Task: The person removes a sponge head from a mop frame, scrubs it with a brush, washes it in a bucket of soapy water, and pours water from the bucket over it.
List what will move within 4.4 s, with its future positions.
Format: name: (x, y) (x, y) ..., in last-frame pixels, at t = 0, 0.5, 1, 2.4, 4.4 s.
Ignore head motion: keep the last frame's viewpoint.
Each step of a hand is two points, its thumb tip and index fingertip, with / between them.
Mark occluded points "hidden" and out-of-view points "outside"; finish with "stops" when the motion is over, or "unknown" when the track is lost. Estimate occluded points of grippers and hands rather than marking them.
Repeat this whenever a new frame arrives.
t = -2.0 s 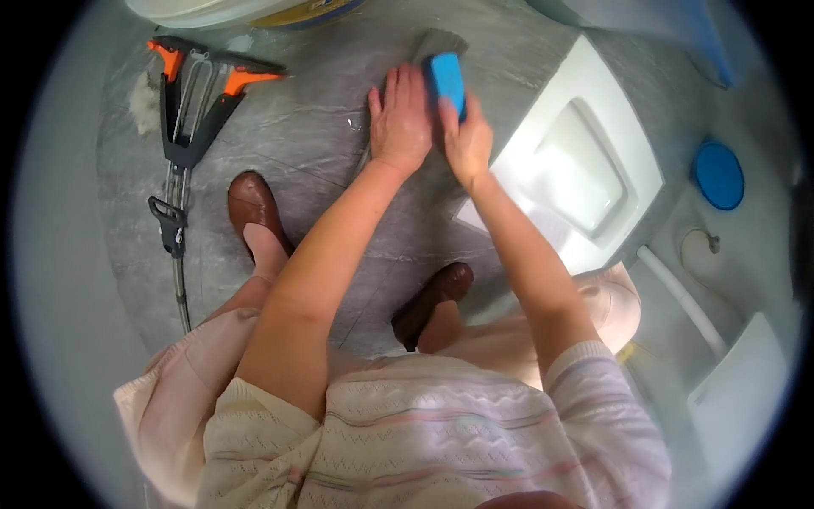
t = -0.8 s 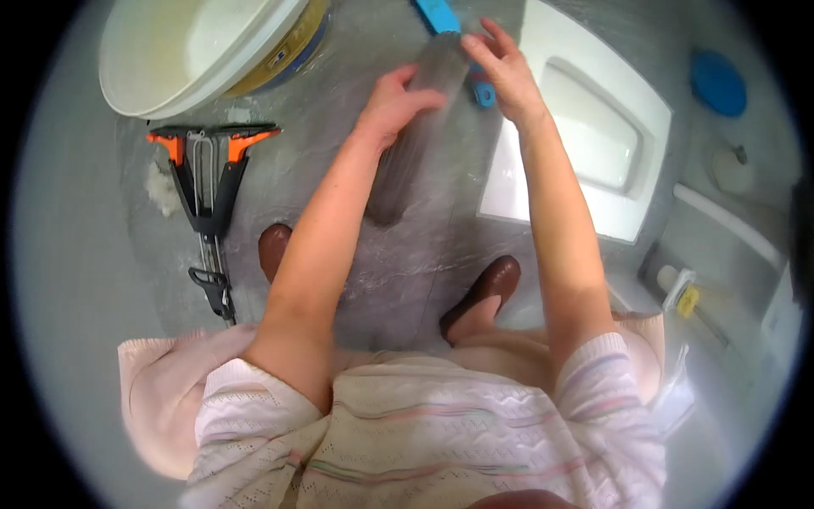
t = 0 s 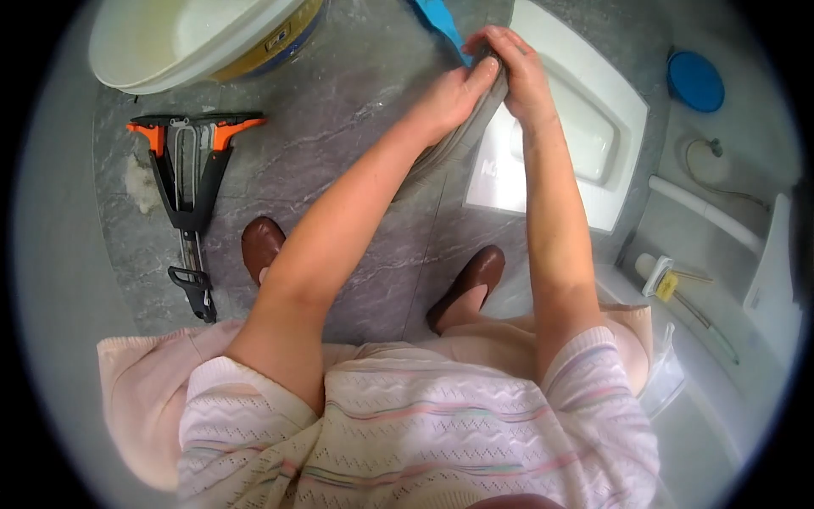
grey sponge mop head: (471, 130) (509, 147) (520, 136) (536, 122) hidden
left hand: (492, 65)/(491, 74) (508, 79)/(509, 99) (516, 90)/(523, 131) (534, 106)/(519, 131) unknown
right hand: (496, 27)/(489, 45) (546, 38)/(535, 66) (615, 66)/(575, 53) (570, 69)/(532, 76) (531, 29)/(503, 22)

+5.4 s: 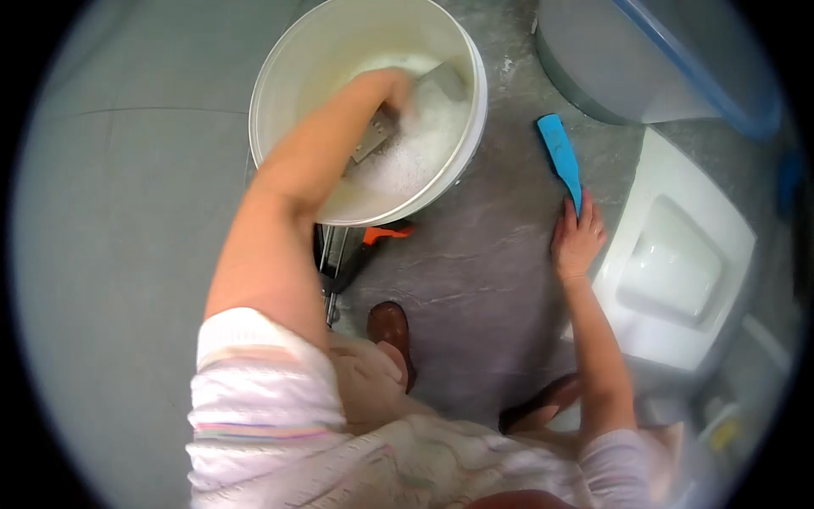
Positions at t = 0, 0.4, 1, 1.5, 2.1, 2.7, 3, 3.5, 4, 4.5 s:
grey sponge mop head: (397, 117) (422, 121) (406, 97) (383, 129) (388, 141) (379, 149) (383, 130) (388, 129) (391, 130) (269, 127)
left hand: (410, 118)/(411, 108) (451, 100)/(449, 81) (414, 113)/(395, 78) (400, 95)/(401, 82) (410, 111)/(410, 92) (413, 115)/(407, 97) (415, 91)/(417, 87) (415, 85)/(411, 80) (404, 111)/(404, 104) (254, 155)/(297, 83)
right hand: (567, 217)/(571, 196) (566, 218)/(570, 197) (564, 222)/(568, 200) (564, 223)/(569, 198) (563, 224)/(568, 197) (562, 222)/(567, 196) (564, 223)/(568, 198) (563, 224)/(568, 198) (564, 222)/(567, 198) (586, 225)/(576, 205)

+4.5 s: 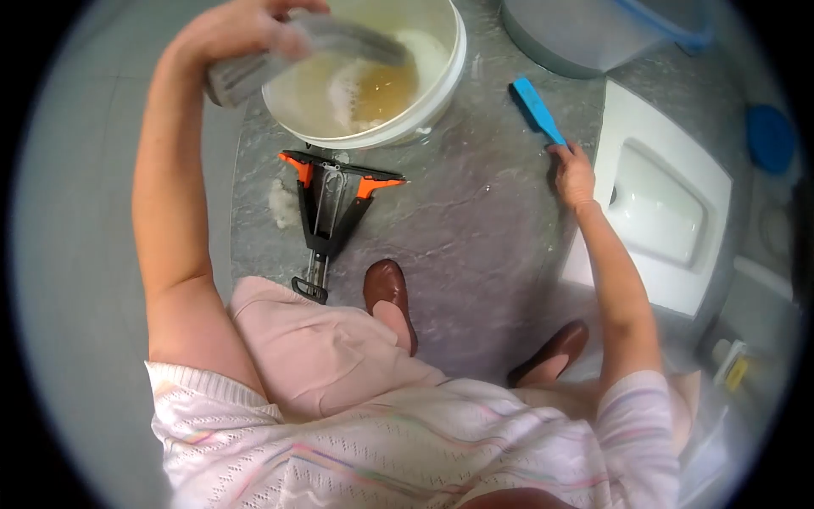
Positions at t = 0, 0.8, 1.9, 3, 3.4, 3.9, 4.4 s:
grey sponge mop head: (305, 41) (554, 137) (507, 152) (513, 144) (556, 150) (563, 170) (570, 174)
blue scrub brush: (544, 120) (614, 197) (546, 136) (561, 202) (555, 229) stops
left hand: (296, 51)/(328, 17) (549, 154)/(560, 102) (499, 173)/(494, 145) (513, 159)/(504, 134) (558, 159)/(558, 150) (578, 149)/(583, 142) (569, 136)/(579, 129)
right hand: (565, 163)/(554, 146) (608, 212)/(620, 192) (544, 148)/(548, 124) (561, 193)/(573, 177) (583, 155)/(573, 160) (593, 148)/(578, 163) (582, 149)/(572, 158)

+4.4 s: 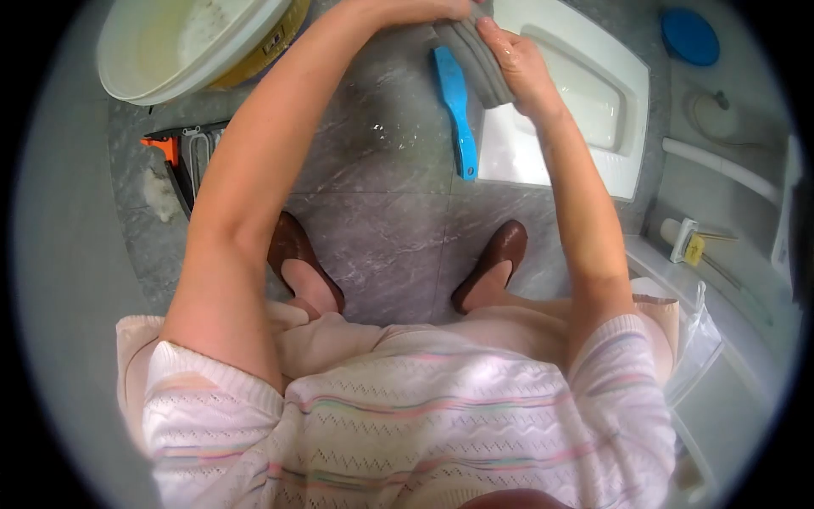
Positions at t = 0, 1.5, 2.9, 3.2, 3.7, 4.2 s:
grey sponge mop head: (471, 53) (410, 18) (431, 70) (440, 83) (440, 83) (485, 41)
blue scrub brush: (457, 112) (445, 31) (548, 62) (531, 76) (523, 73) (517, 103)
left hand: (463, 8)/(474, 3) (412, 64)/(409, 30) (471, 46)/(467, 29) (478, 46)/(479, 33) (477, 42)/(481, 32) (513, 0)/outside
right hand: (482, 19)/(468, 41) (432, 0)/outside (519, 12)/(511, 6) (493, 11)/(493, 1) outside (504, 29)/(510, 18)

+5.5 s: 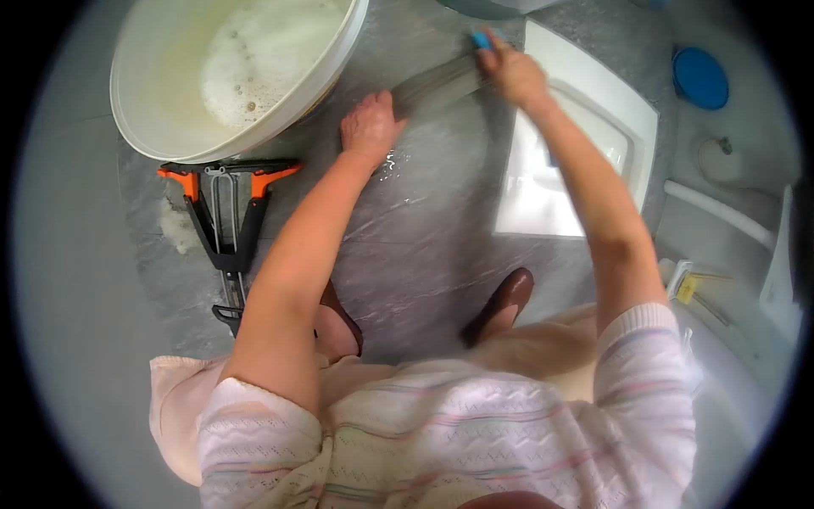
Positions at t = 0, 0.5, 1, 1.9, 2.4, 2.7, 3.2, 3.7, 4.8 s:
grey sponge mop head: (425, 87) (430, 91) (472, 82) (469, 111) (470, 107) (463, 105) (463, 106) (449, 100) (534, 108)
blue scrub brush: (491, 53) (469, 67) (433, 91) (515, 107) (578, 134) (519, 108) (532, 101) (572, 113) (485, 244)
left hand: (406, 121)/(384, 106) (404, 124)/(386, 107) (415, 126)/(400, 108) (443, 131)/(426, 115) (437, 125)/(419, 110) (438, 127)/(416, 116) (435, 128)/(412, 117) (428, 126)/(403, 115) (547, 134)/(512, 99)
right hand: (481, 52)/(480, 28) (461, 89)/(458, 64) (435, 100)/(433, 72) (506, 110)/(512, 82) (565, 103)/(575, 85) (505, 120)/(508, 96) (522, 106)/(529, 82) (564, 111)/(572, 95) (571, 84)/(534, 83)

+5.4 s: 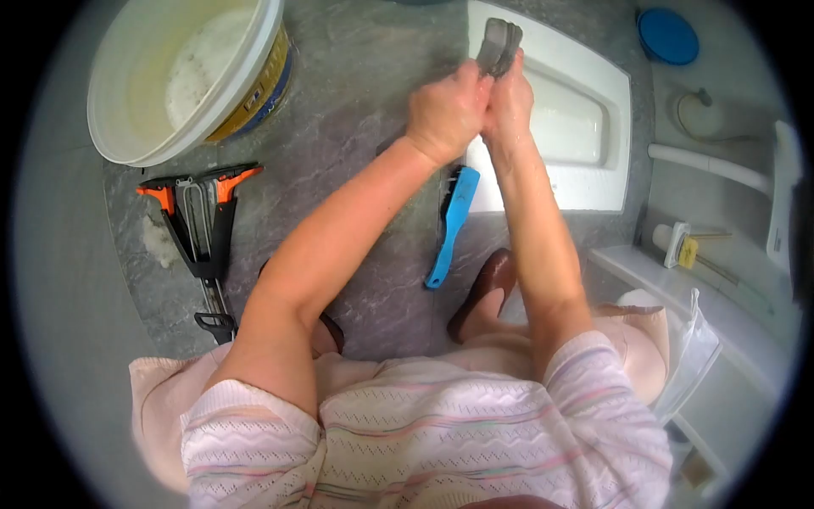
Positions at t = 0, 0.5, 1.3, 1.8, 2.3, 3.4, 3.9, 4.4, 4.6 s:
grey sponge mop head: (491, 70) (451, 123) (502, 87) (497, 124) (484, 127) (494, 100) (502, 103) (481, 108) (484, 95)
left hand: (490, 82)/(473, 71) (471, 38)/(454, 45) (401, 74)/(402, 106) (416, 29)/(446, 37) (518, 86)/(459, 56) (510, 143)/(508, 134) (516, 138)/(509, 134) (502, 147)/(500, 139) (467, 83)/(485, 104)
right hand: (521, 50)/(483, 54) outside (592, 41)/(575, 37) (554, 28)/(529, 37) (485, 40)/(471, 45) (524, 31)/(507, 39) (515, 48)/(490, 18) (479, 48)/(483, 59) (513, 23)/(490, 21)

